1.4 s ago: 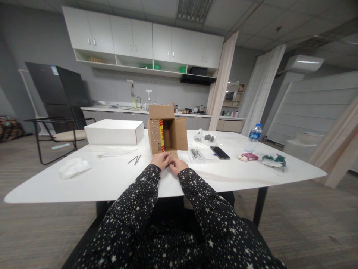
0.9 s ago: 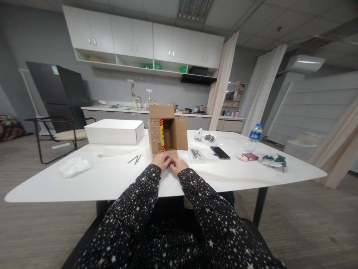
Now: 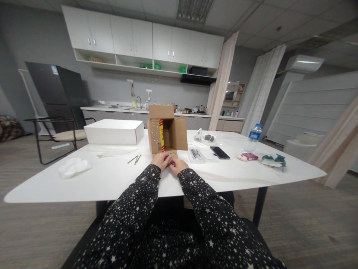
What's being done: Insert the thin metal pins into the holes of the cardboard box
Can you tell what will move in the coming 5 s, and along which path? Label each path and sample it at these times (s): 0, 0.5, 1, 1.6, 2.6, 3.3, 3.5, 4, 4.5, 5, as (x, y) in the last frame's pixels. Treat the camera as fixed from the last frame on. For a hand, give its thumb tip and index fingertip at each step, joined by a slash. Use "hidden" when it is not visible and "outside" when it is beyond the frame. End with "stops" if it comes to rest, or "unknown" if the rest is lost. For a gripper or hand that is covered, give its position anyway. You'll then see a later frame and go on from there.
thin metal pin: (169, 155) (165, 150) (165, 150) (164, 150) stops
left hand: (171, 156)/(170, 160) (166, 150)/(167, 151) (167, 151)/(167, 151) (165, 150)/(165, 151) (164, 151)/(163, 152) stops

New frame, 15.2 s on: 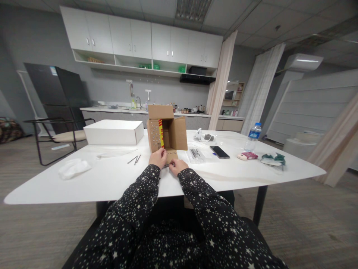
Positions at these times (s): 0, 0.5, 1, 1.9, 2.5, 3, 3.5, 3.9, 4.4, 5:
thin metal pin: (164, 150) (164, 151) (165, 152) (165, 151) (165, 151) (165, 151) (164, 152) (167, 155) (168, 156) (169, 157)
left hand: (166, 152)/(167, 153) (166, 152)/(167, 153) (167, 152)/(168, 154) (166, 152)/(167, 153) (166, 152)/(167, 153) (166, 153)/(166, 152) (165, 154)/(165, 153) (168, 157)/(168, 156) (169, 159)/(170, 158) (170, 160)/(170, 159)

